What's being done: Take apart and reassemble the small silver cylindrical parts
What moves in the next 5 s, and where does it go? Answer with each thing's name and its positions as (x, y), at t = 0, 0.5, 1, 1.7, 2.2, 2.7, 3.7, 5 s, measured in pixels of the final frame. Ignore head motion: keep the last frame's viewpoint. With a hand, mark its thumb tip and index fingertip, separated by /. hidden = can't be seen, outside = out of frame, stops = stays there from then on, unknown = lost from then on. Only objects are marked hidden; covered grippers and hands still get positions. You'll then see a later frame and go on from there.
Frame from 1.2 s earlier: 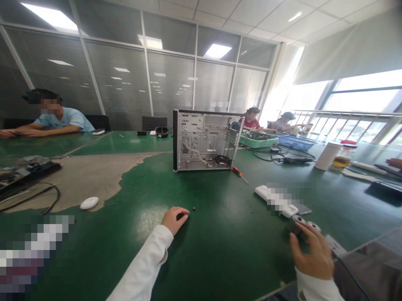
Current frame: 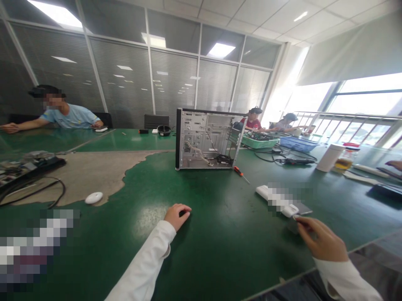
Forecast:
small silver cylinder: (294, 225) (294, 225) (294, 225) (294, 225) (294, 225) hidden (228, 211) (188, 205)
left hand: (188, 213)/(191, 211) (188, 213)/(191, 212) (188, 213)/(191, 212) (188, 213)/(191, 212) (188, 213)/(191, 212) (188, 214)/(191, 212) (186, 214)/(191, 211) (187, 213)/(186, 204)
right hand: (299, 226)/(296, 219) (312, 225)/(311, 221) (315, 226)/(315, 222) (313, 226)/(312, 221) (314, 232)/(313, 222) unknown

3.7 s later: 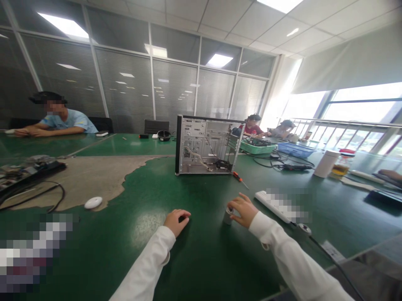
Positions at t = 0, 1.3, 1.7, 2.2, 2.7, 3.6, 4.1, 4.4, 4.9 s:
small silver cylinder: (228, 217) (187, 210) (187, 210) (185, 209) (185, 210) (186, 206) (189, 207) stops
left hand: (186, 219)/(191, 216) (187, 218)/(186, 209) (188, 215)/(187, 208) (182, 206)/(184, 201) (182, 205)/(187, 202) (187, 210)/(188, 201) stops
right hand: (232, 217)/(229, 210) (191, 214)/(186, 206) (189, 213)/(187, 201) (192, 205)/(190, 201) (191, 206)/(190, 204) (192, 202)/(189, 208) (193, 202)/(189, 212) (192, 205)/(188, 215) (190, 208)/(185, 217)

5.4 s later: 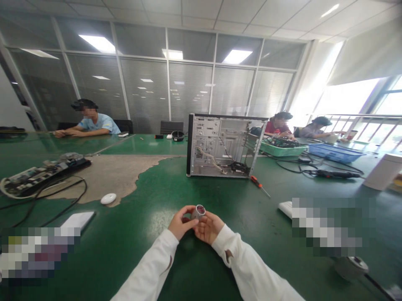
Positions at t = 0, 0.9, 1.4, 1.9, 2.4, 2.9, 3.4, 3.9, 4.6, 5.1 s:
small silver cylinder: (199, 214) (199, 213) (198, 215) (195, 216) (196, 219) (193, 215) (192, 213) (192, 213) (196, 216) (212, 234)
left hand: (197, 221)/(197, 209) (192, 226)/(197, 209) (195, 224)/(197, 211) (198, 224)/(196, 213) (200, 228)/(200, 215) (196, 222)/(196, 211) (194, 219)/(193, 209) (194, 220)/(193, 209) (195, 224)/(196, 212) (192, 228)/(200, 220)
right hand: (201, 210)/(195, 218) (201, 220)/(199, 208) (202, 212)/(202, 205) (199, 215)/(197, 211) (202, 215)/(199, 216) (207, 211)/(205, 211) (219, 200)/(217, 201) (223, 199)/(222, 200) (200, 225)/(196, 209) (210, 244)/(207, 223)

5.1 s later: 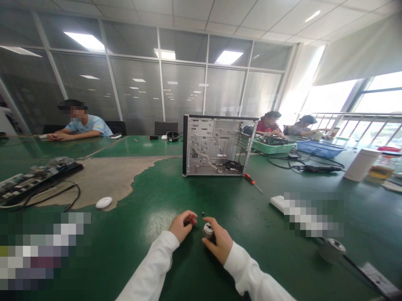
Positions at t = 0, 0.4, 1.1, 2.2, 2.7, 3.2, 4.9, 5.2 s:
small silver cylinder: (209, 231) (295, 261) (325, 248) (324, 247) (324, 247) (324, 247) (323, 244) (299, 238)
right hand: (207, 240)/(204, 221) (284, 262)/(288, 246) (312, 256)/(321, 240) (239, 237)/(229, 234) (338, 247)/(335, 239) (340, 248)/(339, 243) (325, 241)/(319, 234) (294, 234)/(291, 230)

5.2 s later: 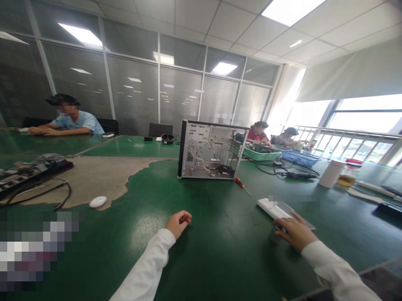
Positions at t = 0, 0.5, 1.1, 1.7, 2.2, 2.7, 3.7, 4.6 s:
small silver cylinder: (281, 233) (195, 217) (188, 211) (188, 210) (190, 209) (191, 208) (194, 207) (199, 203)
left hand: (186, 223)/(191, 219) (185, 225)/(189, 211) (187, 220)/(187, 209) (186, 220)/(187, 208) (190, 220)/(189, 208) (190, 218)/(186, 206) (183, 207)/(183, 205) (184, 208)/(184, 206)
right hand: (277, 230)/(274, 227) (195, 219)/(192, 210) (191, 217)/(187, 207) (191, 217)/(188, 208) (191, 211)/(195, 203) (192, 209)/(197, 202) (198, 202)/(198, 202) (202, 201)/(197, 205)

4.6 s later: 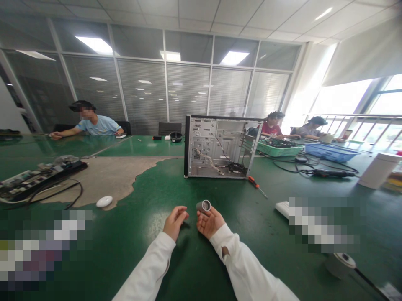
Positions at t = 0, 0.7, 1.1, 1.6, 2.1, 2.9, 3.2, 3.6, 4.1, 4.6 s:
small silver cylinder: (203, 207) (205, 205) (206, 205) (209, 204) (210, 203) (205, 208) (198, 214) (192, 216) stops
left hand: (186, 212)/(187, 210) (187, 213)/(188, 211) (187, 213)/(188, 211) (187, 213)/(188, 210) (187, 213)/(188, 210) (187, 213)/(187, 210) (187, 214)/(188, 211) (187, 213)/(188, 211) (183, 220)/(187, 211) (186, 224)/(190, 212)
right hand: (207, 205)/(201, 209) (208, 205)/(202, 210) (209, 204)/(205, 207) (212, 204)/(209, 206) (214, 203)/(210, 205) (210, 206)/(207, 196) (201, 214)/(202, 200) (195, 225)/(190, 212) (202, 222)/(198, 209) (198, 217)/(195, 210)

